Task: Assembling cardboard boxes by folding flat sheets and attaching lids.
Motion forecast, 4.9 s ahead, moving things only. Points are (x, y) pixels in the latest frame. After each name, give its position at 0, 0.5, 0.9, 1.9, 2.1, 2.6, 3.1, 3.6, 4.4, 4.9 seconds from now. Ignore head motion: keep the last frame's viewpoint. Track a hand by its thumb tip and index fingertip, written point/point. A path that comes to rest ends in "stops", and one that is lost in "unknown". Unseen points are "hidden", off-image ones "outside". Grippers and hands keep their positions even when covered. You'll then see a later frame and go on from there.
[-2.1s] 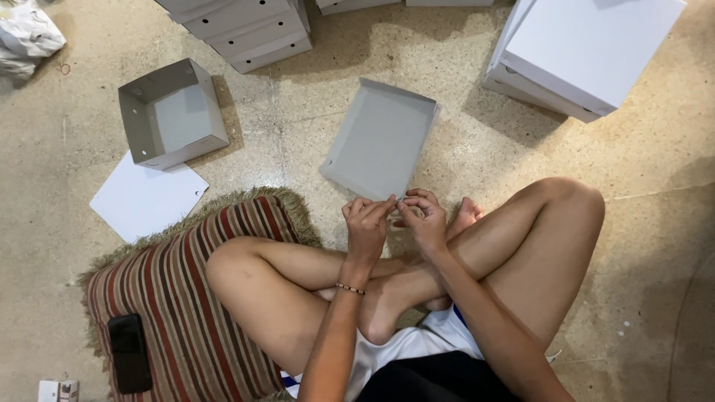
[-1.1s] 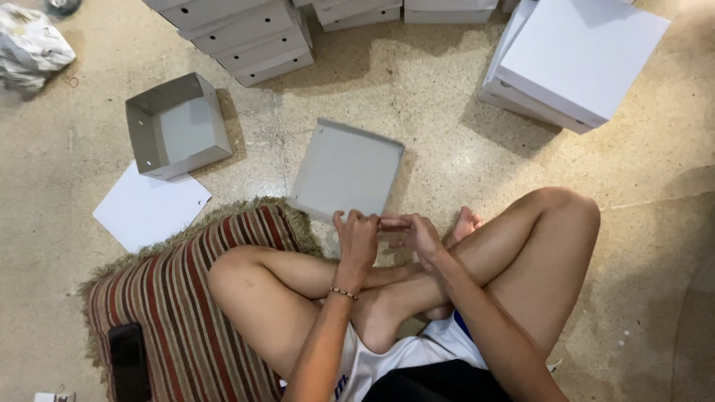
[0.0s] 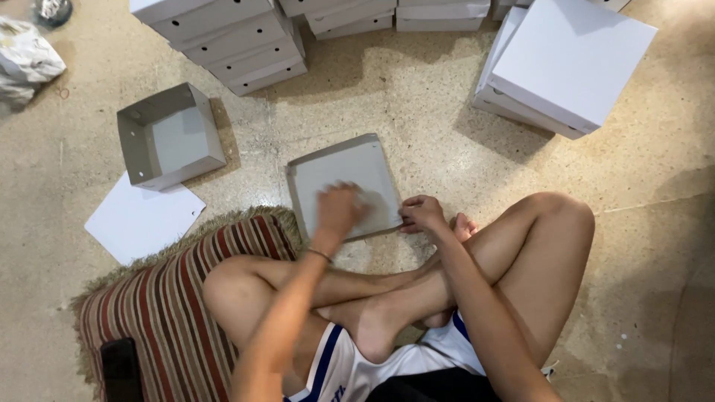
folded cardboard lid, white with grey inside: (343, 188) (349, 188) (354, 187) (341, 178) (344, 178) (343, 177) (337, 179) (350, 193) (371, 217) (365, 216)
left hand: (366, 207)/(360, 195) (398, 229)/(396, 227) (397, 226)/(396, 226) (384, 212)/(385, 213) (384, 210)/(385, 213) (388, 212)/(387, 213) (386, 208)/(385, 209) (391, 220)/(388, 224) (409, 174)/(407, 174) (409, 186)/(409, 181)
right hand: (400, 212)/(404, 208) (401, 215)/(400, 214) (405, 216)/(406, 213) (395, 213)/(394, 195) (394, 213)/(395, 194) (392, 214)/(393, 197) (392, 215)/(386, 209) (403, 208)/(400, 204) (420, 184)/(421, 178) (417, 181)/(416, 181)

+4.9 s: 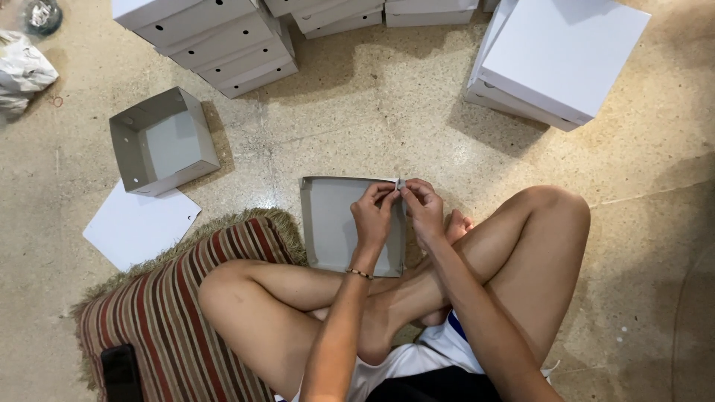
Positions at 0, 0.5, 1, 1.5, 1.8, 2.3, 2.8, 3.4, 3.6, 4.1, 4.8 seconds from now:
folded cardboard lid, white with grey inside: (351, 224) (351, 220) (353, 186) (347, 241) (362, 248) (366, 237) (405, 195) (384, 211) (365, 235) (349, 230) (360, 201)
cardboard box base with holes: (163, 142) (163, 142) (163, 142) (163, 142) (163, 142) (148, 197) (296, 217) (233, 329) stops
left hand: (395, 193)/(395, 188) (398, 189)/(401, 184) (400, 193)/(394, 189) (218, 206)/(236, 202) (208, 191)/(181, 178) (230, 208)/(226, 192) (376, 244)/(375, 236) (301, 273)/(295, 259) (332, 291)/(308, 272) (324, 278)/(302, 268) (336, 250)/(328, 250)
right hand: (404, 188)/(403, 187) (402, 196)/(400, 183) (409, 218)/(424, 191) (396, 236)/(388, 223) (400, 233)/(393, 224) (397, 241)/(408, 221) (453, 211)/(448, 192) (434, 203)/(431, 182) (404, 207)/(404, 180) (373, 201)/(385, 180) (410, 205)/(425, 206)

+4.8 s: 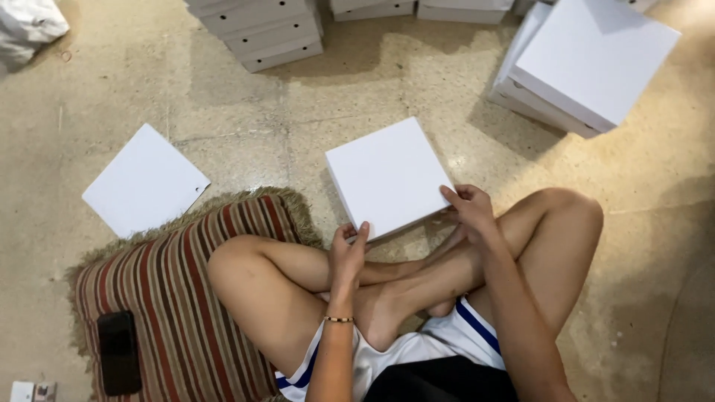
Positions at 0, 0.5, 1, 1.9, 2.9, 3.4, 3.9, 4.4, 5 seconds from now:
folded cardboard lid, white with grey inside: (390, 179) (387, 175) (388, 174) (384, 185) hidden hidden hidden hidden (649, 55)
flat white and grey cardboard sheet: (145, 184) (145, 184) (145, 184) (145, 184) (145, 184) (145, 184) (136, 191) (139, 124) (389, 181)
left hand: (366, 222)/(354, 225) (360, 221)/(344, 218) (358, 170)/(319, 151) (343, 182)/(331, 172) (321, 193)/(309, 190) (174, 213)/(128, 240) (177, 214)/(121, 226) (196, 170)/(160, 155) (432, 261)/(425, 218)
right hand: (438, 186)/(449, 190) (432, 192)/(443, 193) (428, 166)/(457, 133) (423, 183)/(426, 157) unknown

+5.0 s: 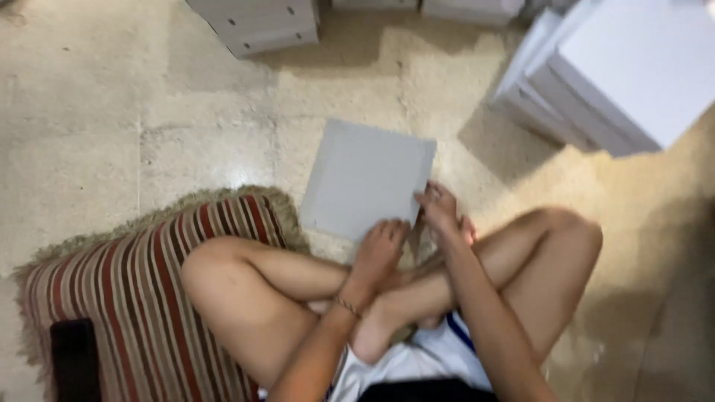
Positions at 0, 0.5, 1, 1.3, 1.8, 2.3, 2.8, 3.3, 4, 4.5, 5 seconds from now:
flat white and grey cardboard sheet: (368, 182) (373, 185) (373, 169) (391, 166) (385, 196) (390, 206) (387, 205) (381, 209) (373, 228) (374, 225) (378, 223)
left hand: (412, 270)/(406, 222) (417, 235)/(416, 229) (407, 210)/(393, 192) (410, 204)/(394, 182) (433, 221)/(414, 180) (404, 208)/(394, 189) (412, 214)/(400, 196) (418, 224)/(402, 208) (423, 229)/(416, 227) (419, 231)/(409, 225) (420, 234)/(410, 223)
right hand: (416, 192)/(431, 183) (426, 192)/(422, 183) (422, 221)/(432, 192) (426, 221)/(439, 207) (430, 214)/(425, 208) (426, 223)/(428, 209) (435, 211)/(425, 213) (425, 220)/(427, 217) (427, 222)/(428, 222) stops

